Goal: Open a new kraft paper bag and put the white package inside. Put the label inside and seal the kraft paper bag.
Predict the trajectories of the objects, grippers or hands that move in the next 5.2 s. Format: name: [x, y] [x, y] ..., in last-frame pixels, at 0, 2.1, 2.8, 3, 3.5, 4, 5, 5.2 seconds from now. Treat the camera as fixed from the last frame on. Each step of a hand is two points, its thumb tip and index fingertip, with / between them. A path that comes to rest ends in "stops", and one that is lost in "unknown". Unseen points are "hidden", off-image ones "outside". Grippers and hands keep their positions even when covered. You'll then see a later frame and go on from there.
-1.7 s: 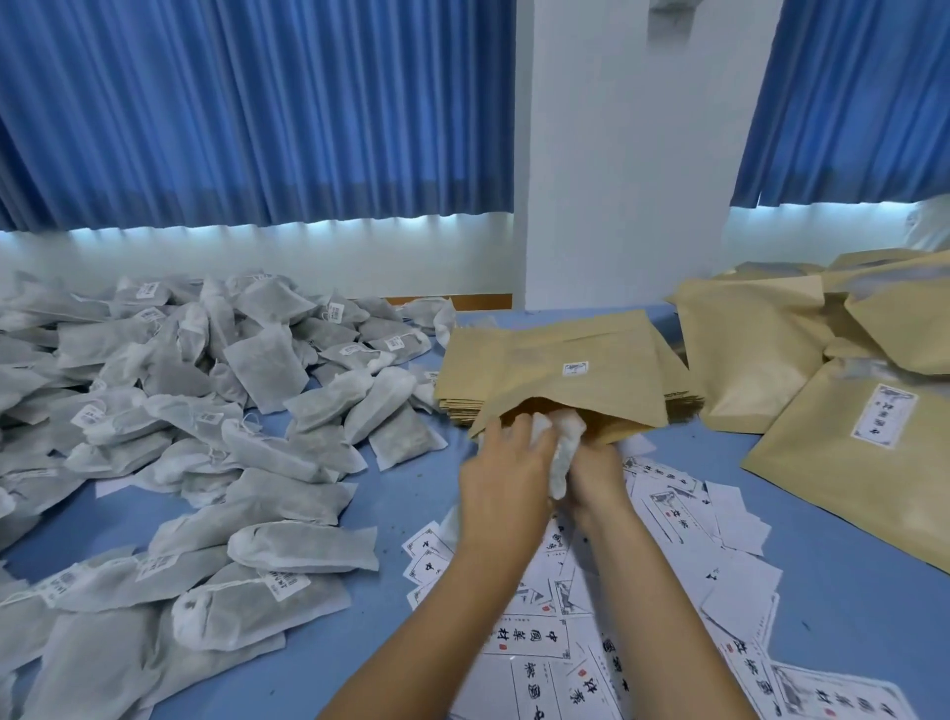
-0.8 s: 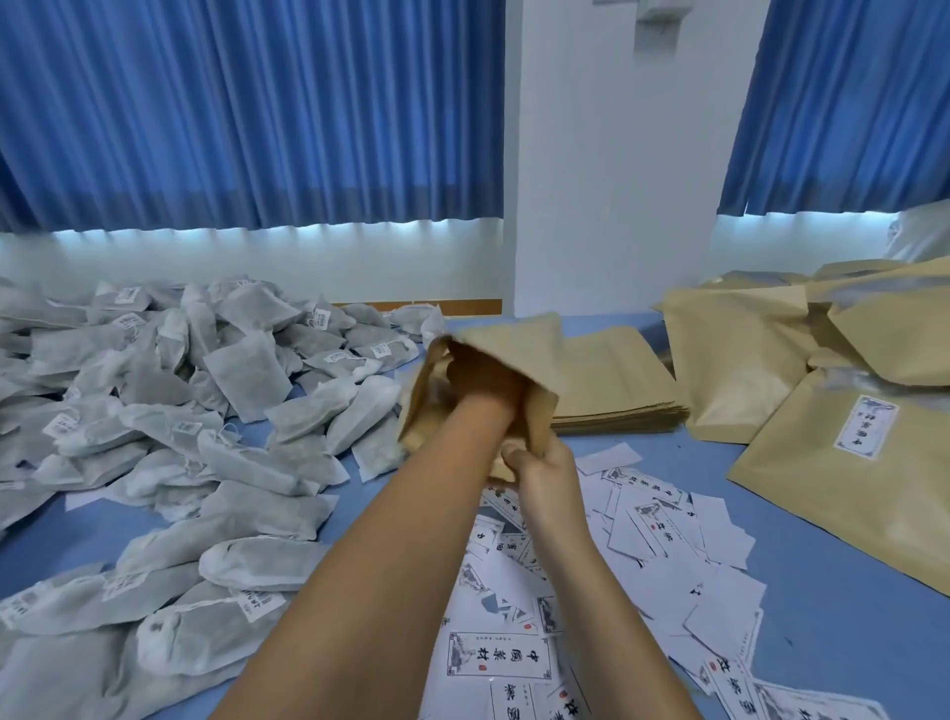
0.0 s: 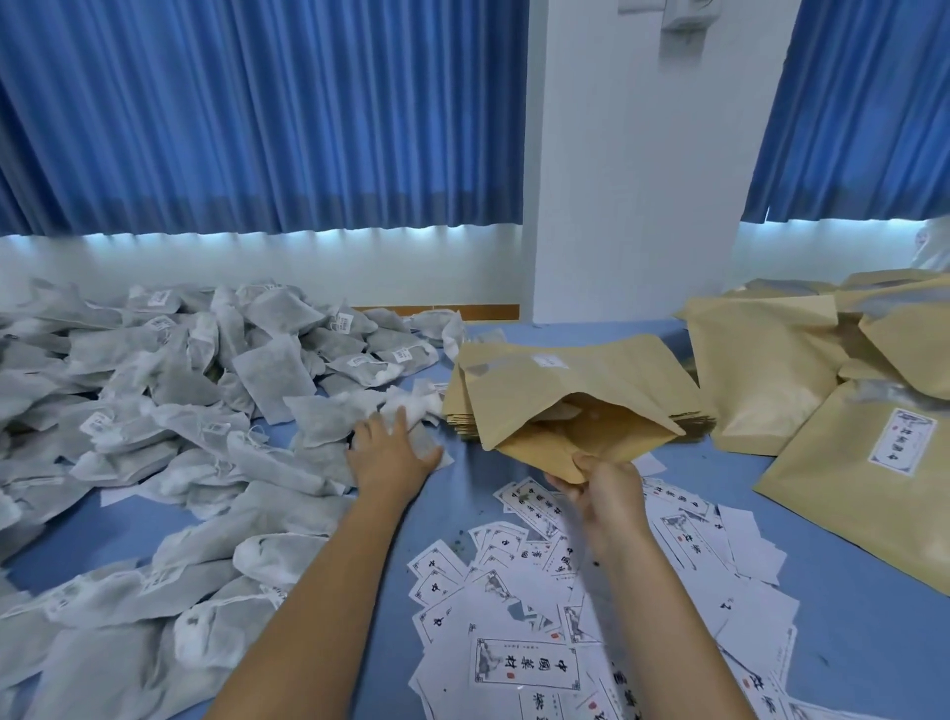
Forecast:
labeled kraft paper bag: [561, 404] [553, 411] [559, 408] [552, 407] [548, 411] [543, 410] [504, 417] [509, 420]
white sachet bunch: [404, 423] [561, 430] hidden hidden hidden hidden hidden hidden
white printed label: hidden [590, 545] [578, 453] hidden hidden hidden hidden hidden
left hand: [436, 443]/[396, 408] [614, 559]/[585, 544] [562, 442]/[579, 443] [577, 446]/[583, 475] [586, 437]/[584, 432] [561, 467]/[572, 423] [466, 459]/[467, 453] [476, 462]/[478, 455]
right hand: [570, 459]/[561, 446] [575, 473]/[574, 462] [573, 479]/[566, 459] [576, 479]/[585, 474] [581, 494]/[581, 475] [566, 442]/[555, 443] [591, 460]/[593, 473] [597, 463]/[599, 478]

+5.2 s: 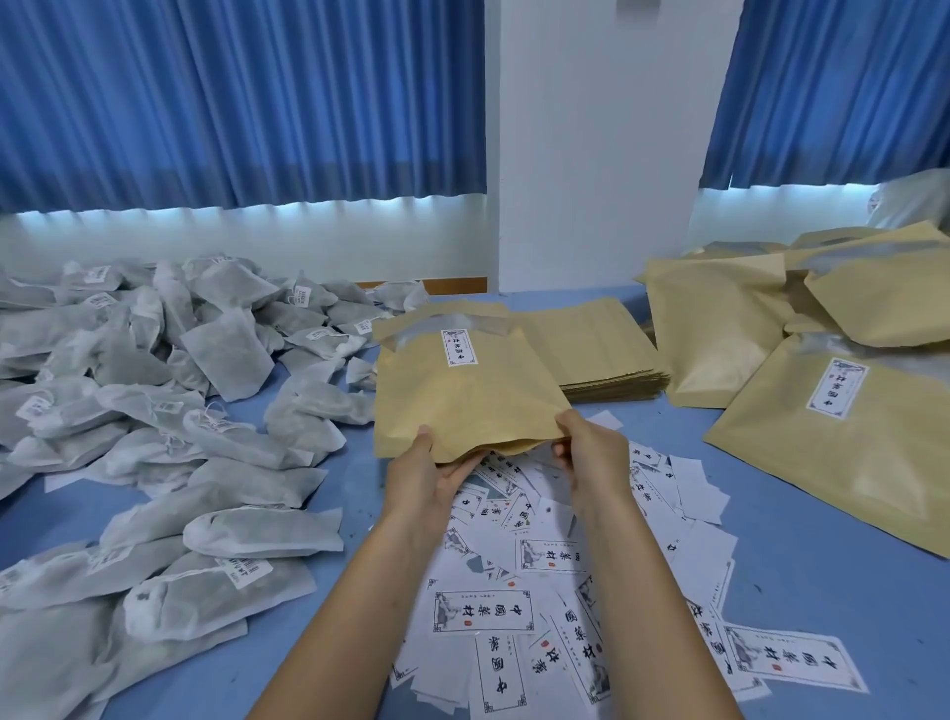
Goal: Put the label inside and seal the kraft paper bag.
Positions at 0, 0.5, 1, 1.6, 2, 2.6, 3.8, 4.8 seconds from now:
labeled kraft paper bag: [466, 383] [468, 386] [468, 387] [471, 390] [504, 382] [514, 384] [495, 383] outside
left hand: [434, 426]/[437, 419] [468, 434]/[459, 431] [462, 438]/[457, 429] [469, 437]/[463, 427] [459, 431]/[457, 446] [457, 427]/[471, 442] [427, 418]/[440, 426] outside
right hand: [554, 422]/[555, 435] [526, 421]/[537, 436] [516, 428]/[527, 428] [492, 433]/[502, 427] [509, 417]/[515, 419] [492, 427]/[500, 427] [561, 410]/[560, 416] outside

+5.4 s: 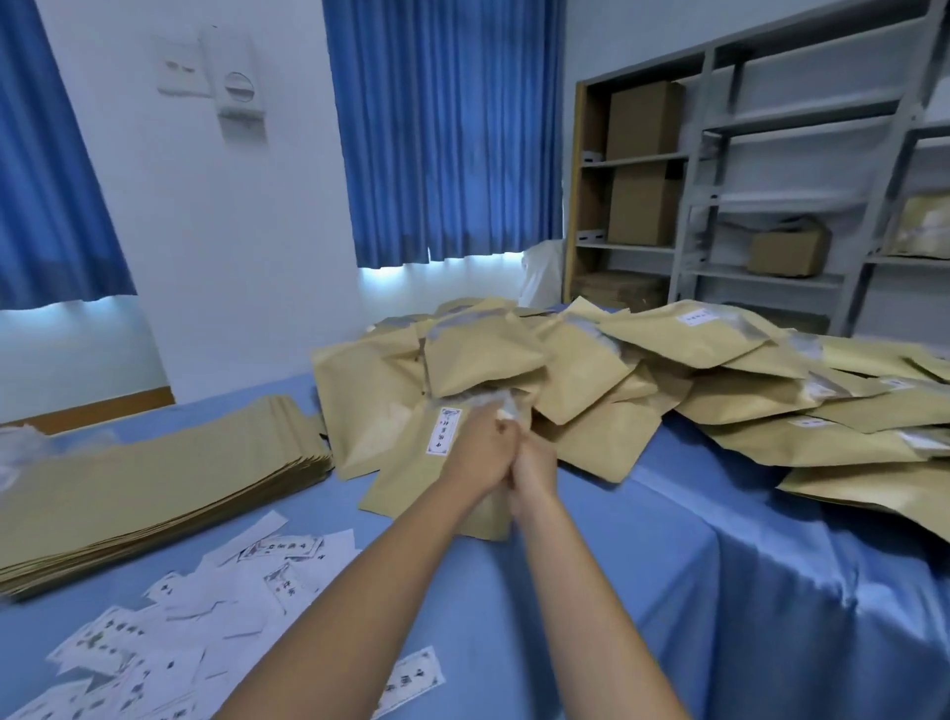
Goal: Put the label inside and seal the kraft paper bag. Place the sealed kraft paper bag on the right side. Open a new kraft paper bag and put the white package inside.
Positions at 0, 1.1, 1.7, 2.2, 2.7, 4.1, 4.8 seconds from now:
plain kraft paper bag: [156, 478] outside outside outside outside outside outside
left hand: [510, 422]/[503, 400] outside/[29, 624] [68, 625]/[90, 598] [62, 634]/[84, 628] [32, 632]/[29, 637] outside outside
right hand: [502, 430]/[495, 428] [162, 545]/[146, 551] [58, 611]/[58, 615] [79, 636]/[50, 639] [66, 618]/[17, 629] [157, 586]/[136, 531] [156, 568]/[140, 561]

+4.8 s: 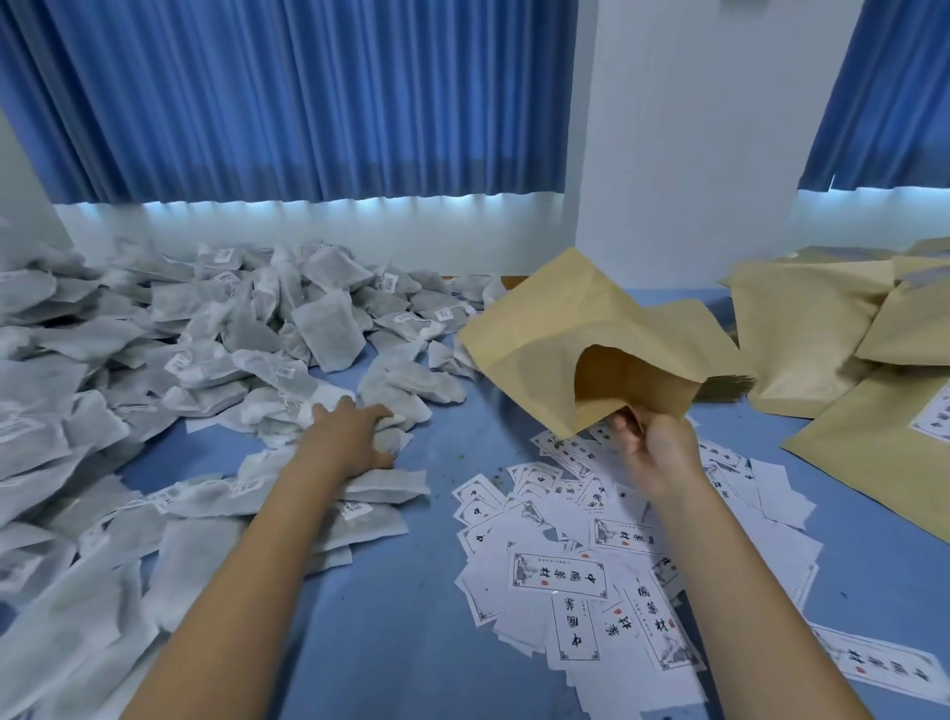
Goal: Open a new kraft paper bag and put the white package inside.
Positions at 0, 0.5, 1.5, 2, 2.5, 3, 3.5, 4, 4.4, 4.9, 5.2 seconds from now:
plain kraft paper bag: [579, 344] [612, 347] [563, 333] [629, 363] [628, 363] [623, 355] [550, 358] [579, 370] [582, 368] [578, 358] [551, 363]
white sachet package: [349, 416] [499, 449] [586, 398] [629, 372] [628, 375] hidden hidden hidden hidden hidden hidden
white sachet bunch: [404, 386] [404, 386] [404, 386] [404, 386] [457, 424] [650, 422] [614, 394] [585, 372] [586, 370] hidden hidden
white sachet package: [378, 485] [378, 485] [378, 485] [378, 485] [378, 485] [378, 485] [378, 485] [378, 485] [356, 461] [619, 421] [608, 401]
left hand: [394, 460]/[387, 413] [498, 471]/[496, 423] [563, 352]/[559, 344] [478, 367]/[467, 350] [486, 425]/[451, 382] [630, 447]/[656, 397] [563, 359]/[551, 339] [482, 429]/[471, 449] [421, 434]/[422, 429] [583, 438]/[593, 391] [542, 383]/[531, 362]
right hand: [627, 414]/[628, 403] [638, 404]/[630, 392] [594, 408]/[599, 355] [634, 412]/[628, 406] [630, 412]/[628, 404] [627, 412]/[618, 400] [575, 420]/[563, 397] [596, 428]/[585, 420] [595, 428]/[584, 422] [600, 427]/[591, 428] [568, 433]/[546, 414]

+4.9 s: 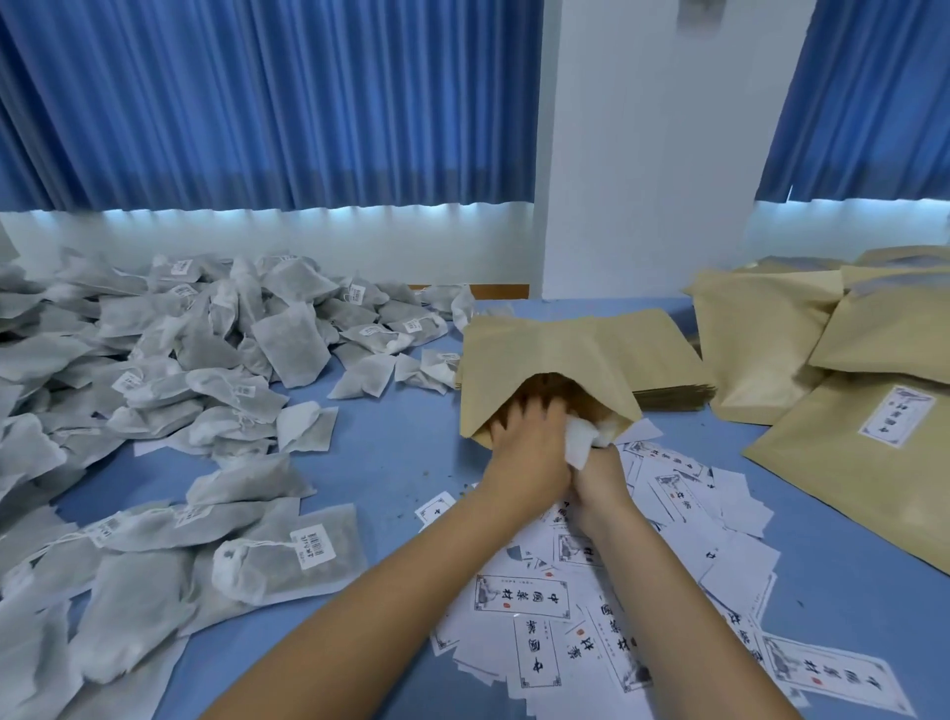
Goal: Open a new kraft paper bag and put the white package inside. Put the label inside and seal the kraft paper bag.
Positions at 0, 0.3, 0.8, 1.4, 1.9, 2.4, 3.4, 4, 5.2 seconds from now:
plain kraft paper bag: [542, 371] [514, 377] [552, 375] [553, 373] [548, 368] [545, 372] [540, 380] [533, 380] [509, 384]
white sachet package: [579, 436] [569, 416] [553, 384] [552, 385] hidden hidden hidden hidden hidden
white printed label: [521, 595] [521, 595] [521, 595] [556, 435] hidden hidden hidden hidden hidden
left hand: [548, 452]/[558, 404] [507, 396]/[496, 375] [558, 585]/[535, 528] [531, 417]/[530, 439] [564, 400]/[573, 399] [530, 404]/[535, 408] [529, 430]/[542, 420] [554, 424]/[568, 471] [520, 428]/[518, 426]
right hand: [565, 440]/[556, 441] [532, 448]/[510, 428] [567, 444]/[553, 433] [561, 430]/[547, 420] [558, 445]/[560, 445] [553, 451]/[544, 425] [559, 405]/[541, 404] [564, 416]/[540, 421] [569, 422]/[575, 431]

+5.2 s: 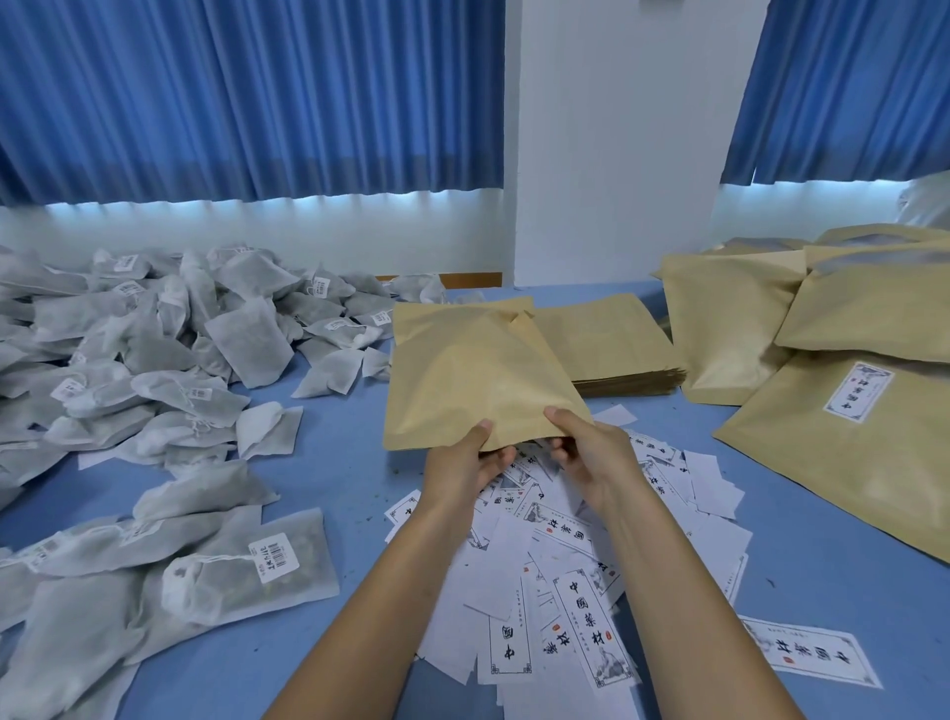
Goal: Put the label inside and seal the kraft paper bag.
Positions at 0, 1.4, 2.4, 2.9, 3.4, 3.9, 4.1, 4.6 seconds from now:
plain kraft paper bag: [478, 376] [518, 373] [529, 376] [524, 373] [501, 372] [660, 336] [845, 347] outside
left hand: [491, 421]/[489, 419] [486, 425]/[487, 430] [487, 438]/[500, 452] [490, 431]/[510, 460] [456, 426]/[468, 436] [571, 389]/[567, 345] [727, 394]/[729, 346] outside
right hand: [541, 412]/[547, 421] [518, 425]/[525, 421] [502, 439]/[506, 442] [538, 413]/[548, 413] [595, 429]/[586, 424] [748, 439]/[751, 371] [942, 493]/outside outside

